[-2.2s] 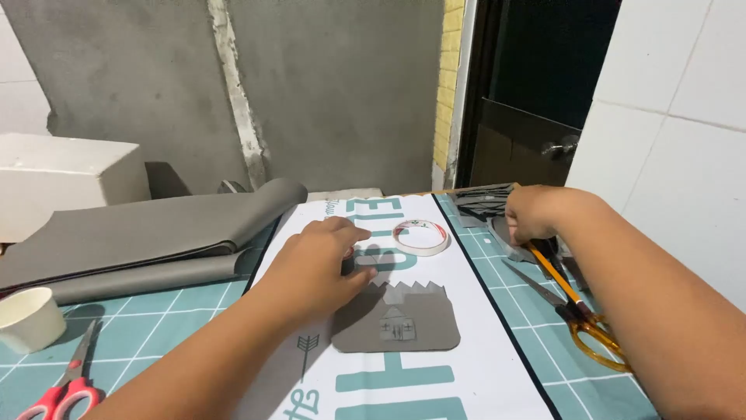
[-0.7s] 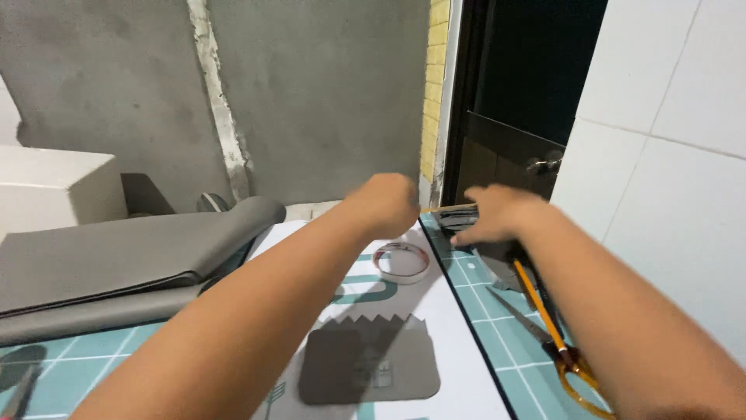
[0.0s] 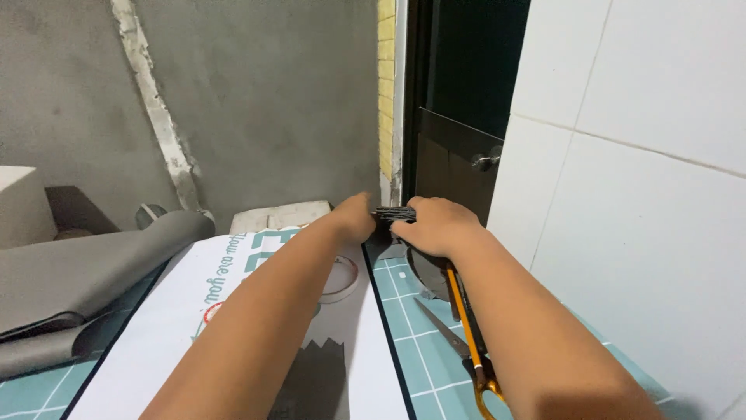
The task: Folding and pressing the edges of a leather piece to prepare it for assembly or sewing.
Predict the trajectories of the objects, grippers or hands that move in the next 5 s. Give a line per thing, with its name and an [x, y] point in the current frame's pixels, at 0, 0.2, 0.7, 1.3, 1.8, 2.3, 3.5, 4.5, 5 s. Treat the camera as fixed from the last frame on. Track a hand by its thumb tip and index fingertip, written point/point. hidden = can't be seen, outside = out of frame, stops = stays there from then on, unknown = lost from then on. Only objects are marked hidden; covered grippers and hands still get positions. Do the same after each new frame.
folded gray leather piece: [386, 243] [388, 241] [387, 239] [330, 244] [236, 265] [172, 294] [173, 401] outside outside
left hand: [367, 218]/[369, 195] [372, 215]/[367, 190] [374, 222]/[359, 199] [298, 225]/[298, 204] [211, 241]/[228, 187] [170, 251]/[163, 199] [199, 258]/[214, 245] [266, 314]/[253, 326] [215, 290]/[222, 283]
right hand: [391, 227]/[410, 209] [391, 228]/[413, 211] [396, 242]/[412, 208] [397, 243]/[409, 214] [356, 210]/[382, 204] [308, 230]/[310, 237] [305, 226]/[304, 230] [270, 283]/[274, 286] [262, 284]/[271, 273]

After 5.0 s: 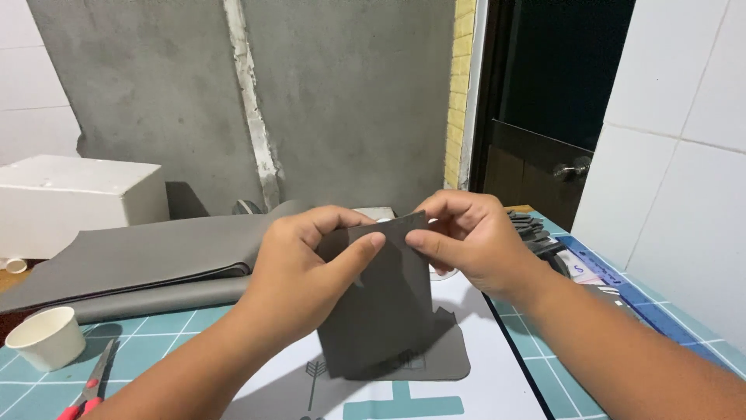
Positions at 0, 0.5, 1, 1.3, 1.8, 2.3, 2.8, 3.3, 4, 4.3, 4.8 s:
folded gray leather piece: [377, 299] [390, 290] [375, 259] [382, 192] [348, 187] [327, 186] [319, 185] [322, 191] [321, 188] [361, 210] [389, 224]
gray leather piece with zigzag edge and house motif: [420, 354] [420, 354] [420, 354] [420, 354] [420, 354] [399, 345] [400, 340] [403, 341] [507, 189] [496, 219] [501, 220]
left hand: [377, 237]/[376, 235] [377, 233]/[378, 227] [369, 243]/[374, 228] [305, 204]/[315, 170] [335, 223]/[337, 205] [291, 196]/[289, 187] [288, 199]/[286, 186] [292, 202]/[289, 188] [296, 200]/[287, 188] [335, 220]/[332, 205] [362, 228]/[359, 210]
right hand: [404, 240]/[408, 233] [415, 223]/[413, 225] [414, 232]/[410, 217] [432, 223]/[430, 216] [408, 248]/[412, 228] [436, 369]/[427, 317] [435, 367]/[424, 313] [441, 345]/[412, 315] [531, 173]/[549, 146] [522, 209]/[540, 187] [420, 218]/[429, 188]

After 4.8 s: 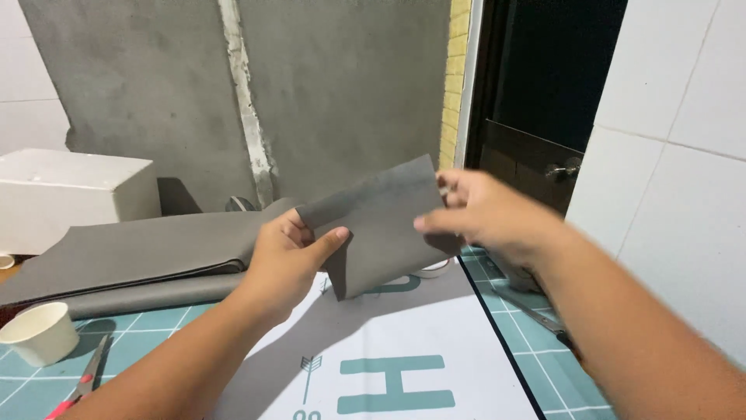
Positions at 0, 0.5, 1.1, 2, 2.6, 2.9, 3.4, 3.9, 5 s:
folded gray leather piece: [380, 226] [397, 214] [388, 228] [371, 247] [395, 301] [389, 279] [384, 269] [397, 273] [391, 301]
gray leather piece with zigzag edge and house motif: [496, 223] [516, 226] stops
left hand: [353, 230]/[350, 212] [323, 250]/[325, 251] [336, 256]/[331, 238] [315, 247]/[302, 211] [346, 257]/[340, 230] [344, 259]/[344, 258] [342, 258]/[348, 250] [357, 268]/[356, 235] [351, 266]/[353, 277]
right hand: [410, 221]/[421, 191] [432, 223]/[430, 194] [443, 273]/[446, 250] [504, 291]/[515, 295] [393, 271]/[396, 236] [391, 256]/[398, 209] [402, 258]/[406, 243] [411, 240]/[420, 223] [416, 240]/[410, 240]

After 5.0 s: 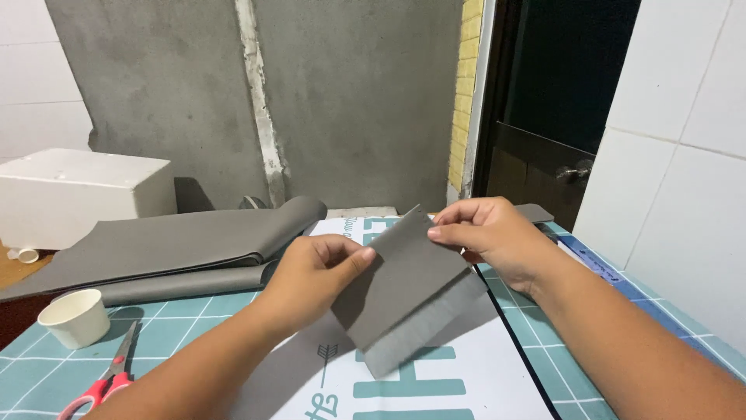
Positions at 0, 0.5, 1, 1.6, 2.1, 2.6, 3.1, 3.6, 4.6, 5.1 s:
folded gray leather piece: [408, 289] [401, 306] [401, 314] [399, 317] [398, 319] [397, 306] [413, 256] [419, 291] [419, 220] [394, 204]
left hand: [370, 255]/[371, 266] [368, 259]/[371, 264] [369, 271]/[375, 279] [368, 275]/[373, 284] [369, 274]/[371, 282] [367, 261]/[370, 266] [366, 255]/[369, 260] [376, 248]/[380, 256] [370, 246]/[331, 207] [371, 251]/[351, 191]
right hand: [432, 232]/[426, 231] [444, 200]/[423, 228] [432, 228]/[426, 242] [434, 229]/[424, 247] [430, 231]/[424, 250] [426, 257]/[426, 255] [440, 232]/[435, 192] [423, 249]/[424, 238] [427, 217]/[429, 223] [481, 169]/[432, 187]

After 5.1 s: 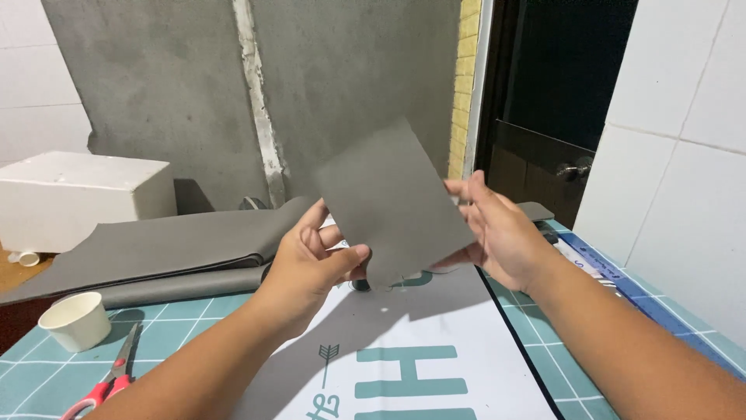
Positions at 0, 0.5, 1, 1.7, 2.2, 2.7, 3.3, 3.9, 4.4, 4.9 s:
folded gray leather piece: [393, 204] [391, 220] [411, 252] [439, 268] [429, 302] [422, 314] stops
left hand: [370, 251]/[350, 191] [366, 236]/[375, 225] [367, 254]/[381, 235] [343, 290]/[397, 246] [400, 357]/[423, 347] [406, 351]/[407, 356] [400, 332]/[402, 339] [394, 364]/[405, 352] [396, 364]/[406, 357] [395, 363]/[401, 356]
right hand: [480, 168]/[431, 186] [418, 244]/[411, 225] [420, 259]/[417, 237] [438, 239]/[431, 238] [428, 286]/[426, 284] [426, 290]/[428, 274] [407, 355]/[415, 348] [414, 335]/[416, 341] [411, 327]/[421, 340] [418, 346]/[411, 342]

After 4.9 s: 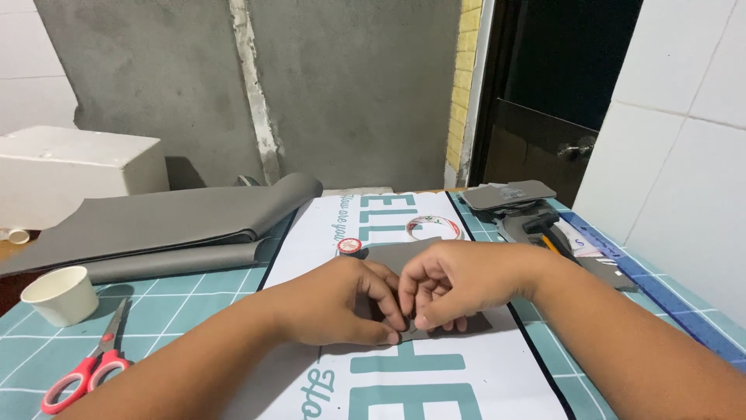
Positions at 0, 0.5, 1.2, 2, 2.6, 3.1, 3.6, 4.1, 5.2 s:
right hand: [417, 325]/[410, 320] [413, 320]/[414, 327] [412, 322]/[414, 326] [410, 310]/[416, 319] [408, 314]/[431, 333] [405, 315]/[432, 333] [406, 330]/[424, 330] [403, 307]/[441, 325] [396, 313]/[434, 321]

